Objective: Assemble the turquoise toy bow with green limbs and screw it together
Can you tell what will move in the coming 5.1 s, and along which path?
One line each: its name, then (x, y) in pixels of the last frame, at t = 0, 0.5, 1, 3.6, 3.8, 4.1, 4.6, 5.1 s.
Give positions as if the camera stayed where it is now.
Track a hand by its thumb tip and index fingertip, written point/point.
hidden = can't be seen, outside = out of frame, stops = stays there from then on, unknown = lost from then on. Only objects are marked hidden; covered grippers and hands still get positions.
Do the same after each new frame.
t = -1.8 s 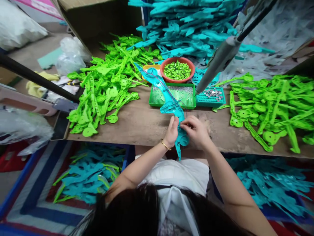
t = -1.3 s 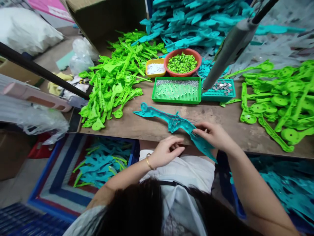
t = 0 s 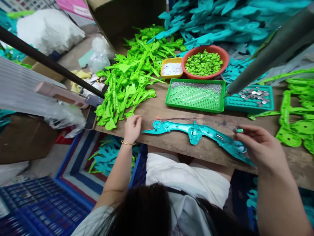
turquoise bow half with wires: hidden hidden hidden outside outside (213, 138) (191, 108) (215, 104)
left hand: (141, 118)/(143, 118) (152, 122)/(150, 124) (148, 116)/(147, 115) (243, 190)/(256, 188) outside/(308, 231) (220, 185)/(217, 170) (206, 142)/(197, 127) (224, 137)/(218, 125)
right hand: (235, 135)/(240, 127) (236, 134)/(240, 128) (244, 136)/(244, 129) outside unknown

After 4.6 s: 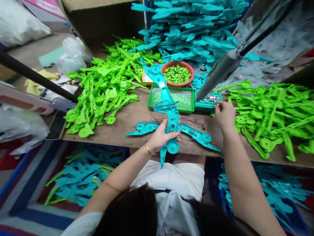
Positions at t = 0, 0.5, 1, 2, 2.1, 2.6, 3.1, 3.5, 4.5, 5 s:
turquoise bow half with wires: (169, 108) (187, 105) (186, 103) (184, 102) (183, 102) (182, 104) (174, 109) (174, 111) (166, 116) (165, 116)
left hand: (182, 133)/(175, 124) (195, 129)/(190, 121) (192, 126)/(191, 117) (189, 125)/(187, 117) (189, 125)/(187, 116) (186, 129)/(188, 118) (180, 134)/(181, 123) (182, 135)/(179, 124) (169, 128)/(171, 132) (168, 129)/(172, 130)
right hand: (214, 106)/(214, 105) (219, 108)/(218, 107) (210, 111)/(207, 108) (210, 100)/(209, 99) (208, 100)/(207, 99) (187, 126)/(185, 124) (180, 128)/(179, 129) (180, 128)/(187, 125) (186, 141)/(185, 140) (166, 140)/(168, 136)

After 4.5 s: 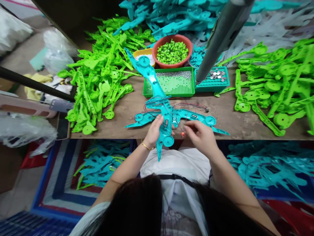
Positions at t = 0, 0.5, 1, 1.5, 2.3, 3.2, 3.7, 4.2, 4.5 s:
turquoise bow half with wires: (161, 103) (160, 103) (161, 101) (164, 102) (169, 103) (176, 103) (178, 104) (179, 102) (175, 104)
left hand: (165, 116)/(169, 120) (165, 117)/(170, 118) (167, 113)/(169, 117) (169, 114)/(172, 119) (173, 115)/(172, 121) (179, 112)/(180, 115) (182, 112)/(180, 117) (184, 115)/(180, 124) (180, 114)/(179, 122)
right hand: (185, 127)/(184, 126) (164, 128)/(166, 124) (165, 119)/(168, 120) (168, 118)/(171, 122) (170, 118)/(171, 118) (175, 124)/(172, 118) (178, 118)/(176, 118) (180, 116)/(179, 118) (176, 117)/(177, 120)

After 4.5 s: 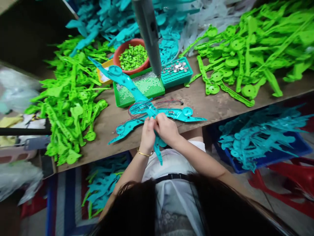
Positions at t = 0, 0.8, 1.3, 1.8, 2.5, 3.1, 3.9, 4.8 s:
turquoise bow half with wires: (161, 113) (161, 113) (155, 117) (151, 124) stops
turquoise bow half with wires: (145, 108) (145, 107) (130, 115) (132, 123) (137, 124) (147, 128) (141, 130) (127, 132)
left hand: (151, 116)/(155, 123) (151, 117)/(157, 117) (143, 125)/(144, 126) (143, 131)/(145, 131) (147, 144)/(148, 140) (151, 160)/(157, 150) (146, 160)/(150, 152) (137, 154)/(140, 148)
right hand: (150, 120)/(155, 122) (153, 124)/(158, 117) (172, 120)/(170, 108) (165, 133)/(164, 127) (168, 122)/(168, 119) unknown

